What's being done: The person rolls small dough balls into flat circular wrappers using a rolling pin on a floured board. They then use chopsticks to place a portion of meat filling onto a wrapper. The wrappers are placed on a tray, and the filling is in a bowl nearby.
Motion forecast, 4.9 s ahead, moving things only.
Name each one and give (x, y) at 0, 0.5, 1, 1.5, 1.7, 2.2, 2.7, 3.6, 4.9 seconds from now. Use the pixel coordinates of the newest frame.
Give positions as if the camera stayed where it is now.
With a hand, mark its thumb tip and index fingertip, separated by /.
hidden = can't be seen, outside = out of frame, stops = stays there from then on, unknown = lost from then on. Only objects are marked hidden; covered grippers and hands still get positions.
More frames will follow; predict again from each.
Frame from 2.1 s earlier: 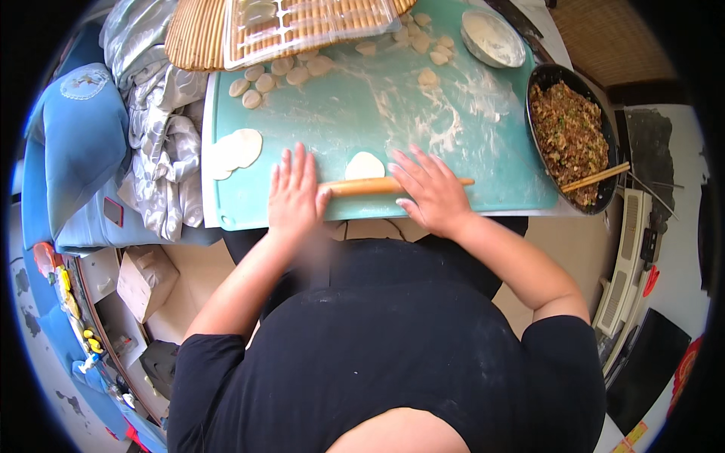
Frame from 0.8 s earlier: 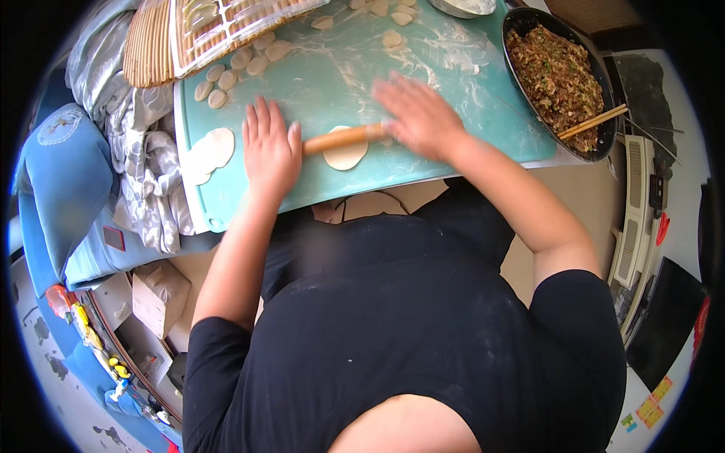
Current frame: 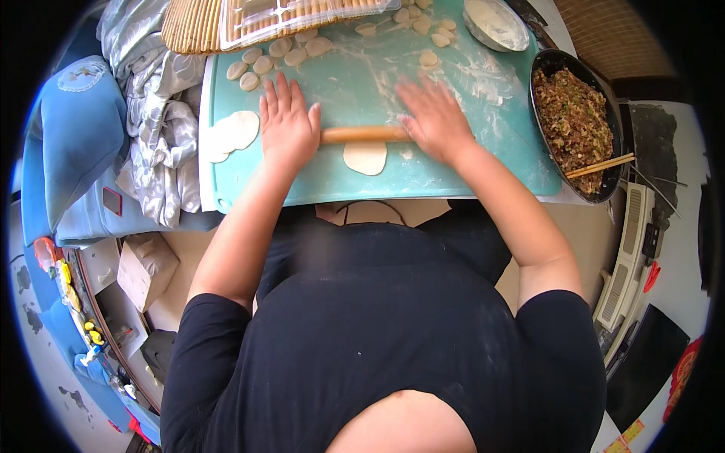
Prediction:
wooden rolling pin: (362, 135) (369, 141) (382, 160) (388, 181) (410, 139) (428, 103) (391, 126) (384, 117) (396, 159)
round dough wrapper: (365, 155) (365, 155) (365, 155) (340, 144) (248, 129) stops
round piece of dough: (249, 82) (249, 82) (249, 82) (249, 82) (249, 82) (385, 118) (381, 132) stops
left hand: (318, 116)/(298, 89) (320, 132)/(303, 102) (345, 144)/(334, 115) (322, 137)/(318, 125) (239, 121)/(232, 107) (375, 140)/(382, 114) (340, 118)/(333, 89) (336, 108)/(322, 77) (373, 125)/(369, 115)
right hand: (405, 134)/(403, 99) (411, 145)/(412, 110) (419, 162)/(420, 128) (445, 183)/(442, 167) (467, 160)/(467, 144) (474, 146)/(479, 135) (425, 136)/(434, 108) (421, 113)/(422, 85) (433, 166)/(428, 152)

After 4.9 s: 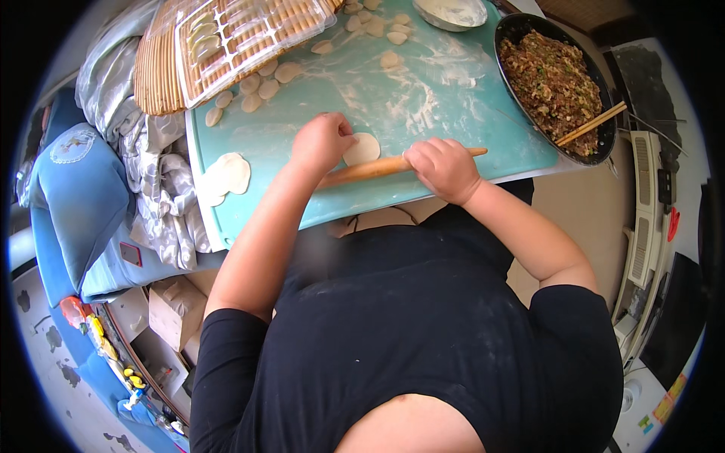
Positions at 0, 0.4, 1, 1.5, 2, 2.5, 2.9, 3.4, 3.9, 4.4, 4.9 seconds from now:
wooden rolling pin: (379, 168) (388, 185) (383, 180) (368, 175) (351, 156) (352, 145) (350, 141) (381, 189) (379, 172) (404, 83) (394, 97)
round piece of dough: (361, 149) (372, 120) (357, 162) (357, 162) (357, 162) (357, 162) (357, 162) (362, 165) (249, 170) (241, 168) (241, 168)
left hand: (351, 140)/(345, 131) (358, 132)/(362, 121) (332, 173)/(340, 136) (319, 177)/(301, 148) (301, 154)/(276, 132) (297, 141)/(272, 122) (293, 130)/(265, 113) (352, 156)/(343, 145) (246, 162)/(239, 151) (361, 146)/(338, 110) (382, 173)/(365, 129)
right hand: (419, 165)/(409, 154) (429, 180)/(422, 165) (418, 184)/(412, 164) (393, 172)/(385, 140) (388, 138)/(376, 106) (394, 125)/(384, 96) (389, 120)/(380, 92) (422, 186)/(410, 170) (434, 167)/(424, 149) (451, 133)/(460, 111) (444, 139)/(450, 119)

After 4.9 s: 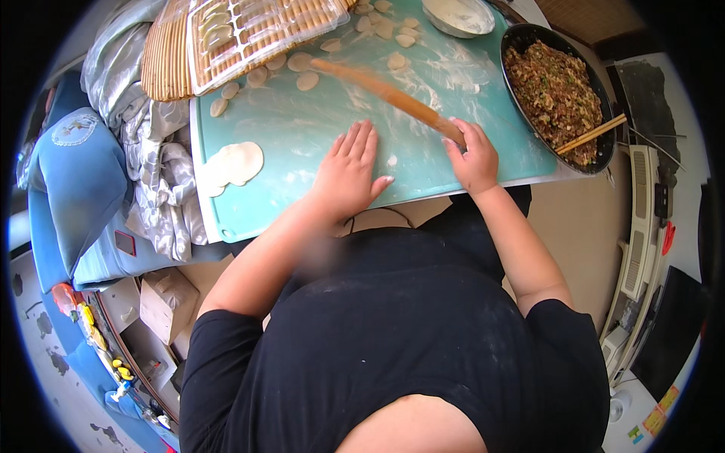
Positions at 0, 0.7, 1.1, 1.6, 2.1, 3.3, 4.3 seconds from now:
wooden rolling pin: (399, 99) (368, 152) (369, 154) (365, 139) (373, 142) (388, 180) (362, 155)
round piece of dough: (258, 94) (258, 94) (258, 94) (258, 94) (358, 146) (352, 122) (363, 158)
left hand: (383, 173)/(369, 128) (319, 155)/(299, 126) (328, 165)/(309, 136) (322, 141)/(303, 116) (329, 131)/(315, 107) (357, 145)/(355, 106) (319, 154)/(296, 125)
right hand: (446, 143)/(453, 123) (391, 150)/(386, 123) (396, 149)/(386, 119) (385, 135)/(377, 106) (395, 137)/(392, 105) (419, 191)/(412, 170) (391, 139)/(387, 106)

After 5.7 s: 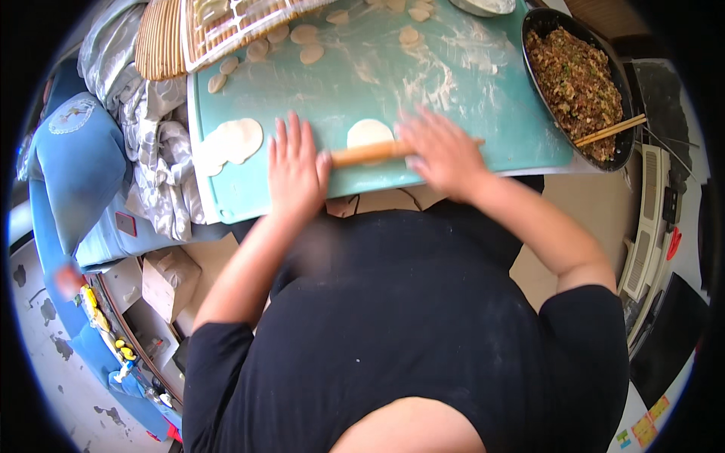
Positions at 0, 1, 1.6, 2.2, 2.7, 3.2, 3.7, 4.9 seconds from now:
wooden rolling pin: (376, 151) (393, 168) (352, 119) (378, 167) (393, 155) (408, 141) (397, 134) (391, 122)
round piece of dough: (369, 140) (373, 143) (344, 136) (349, 140) (349, 141) (239, 121) stops
left hand: (323, 154)/(302, 122) (364, 130)/(359, 119) (301, 87)/(280, 63) (332, 134)/(323, 124) (330, 136)/(323, 130) (334, 75)/(316, 44) (352, 129)/(334, 90) (344, 119)/(324, 88)
right hand: (408, 166)/(400, 127) (437, 173)/(429, 155) (374, 100)/(374, 68) (412, 170)/(405, 151) (437, 154)/(429, 137) (451, 146)/(450, 126) (433, 148)/(433, 126) (419, 111)/(419, 77)

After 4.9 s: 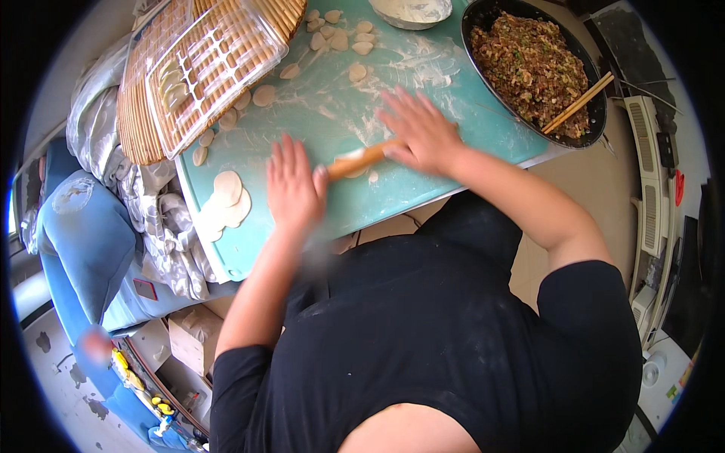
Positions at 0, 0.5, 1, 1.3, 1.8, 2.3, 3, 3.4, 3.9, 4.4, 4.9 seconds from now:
wooden rolling pin: (362, 160) (367, 163) (379, 178) (379, 179) (340, 156) (340, 168) (343, 169) (348, 177) (338, 164) (352, 172) (372, 203)
round piece of dough: (355, 162) (355, 162) (357, 158) (352, 155) (338, 189) (338, 189) (338, 189) (338, 189) (338, 189) (338, 189) (332, 186)
left hand: (319, 166)/(295, 141) (334, 163)/(325, 142) (347, 147)/(342, 141) (351, 167)/(348, 140) (291, 144)/(269, 123) (290, 168)/(259, 146) (294, 169)/(263, 151) (295, 173)/(267, 154) (283, 152)/(250, 134) (310, 166)/(288, 142) (324, 177)/(317, 163)
right hand: (386, 142)/(378, 109) (396, 168)/(390, 139) (412, 179)/(404, 161) (412, 181)/(402, 163) (355, 141)/(349, 108) (362, 138)/(358, 104) (380, 148)/(364, 121) (386, 164)/(371, 133) (369, 133)/(359, 103) (388, 156)/(375, 123) (421, 194)/(405, 180)

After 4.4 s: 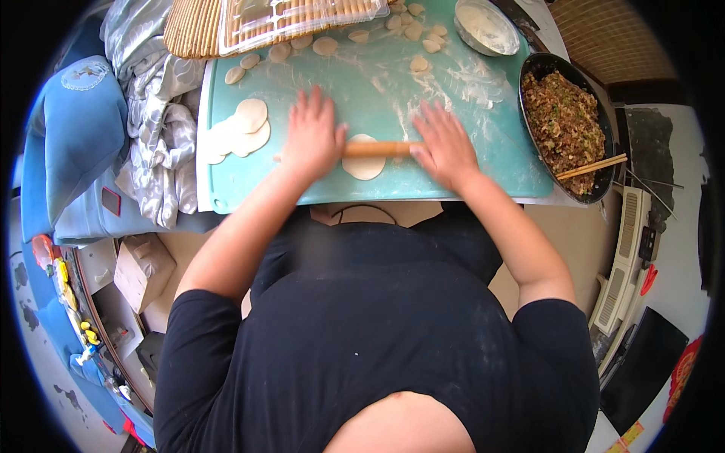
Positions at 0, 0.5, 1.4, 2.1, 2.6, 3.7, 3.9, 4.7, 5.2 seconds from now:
wooden rolling pin: (377, 148) (386, 183) (401, 174) (403, 171) (372, 131) (387, 142) (391, 156) (391, 146) (389, 169)
round piece of dough: (364, 157) (362, 150) (267, 122) stops
round piece of dough: (280, 52) (280, 52) hidden (400, 126) (386, 147) stops
left hand: (340, 127)/(328, 97) (351, 141)/(349, 127) (393, 144)/(407, 111) (380, 152)/(386, 115) (333, 108)/(323, 80) (344, 126)/(340, 97) (350, 150)/(343, 118) (349, 131)/(337, 98) (342, 156)/(330, 125)
right hand: (415, 147)/(416, 114) (432, 192)/(427, 172) (433, 183)/(436, 162) (432, 182)/(434, 164) (395, 130)/(404, 100) (415, 141)/(415, 109) (423, 159)/(425, 127) (429, 146)/(436, 114) (423, 171)/(421, 139)

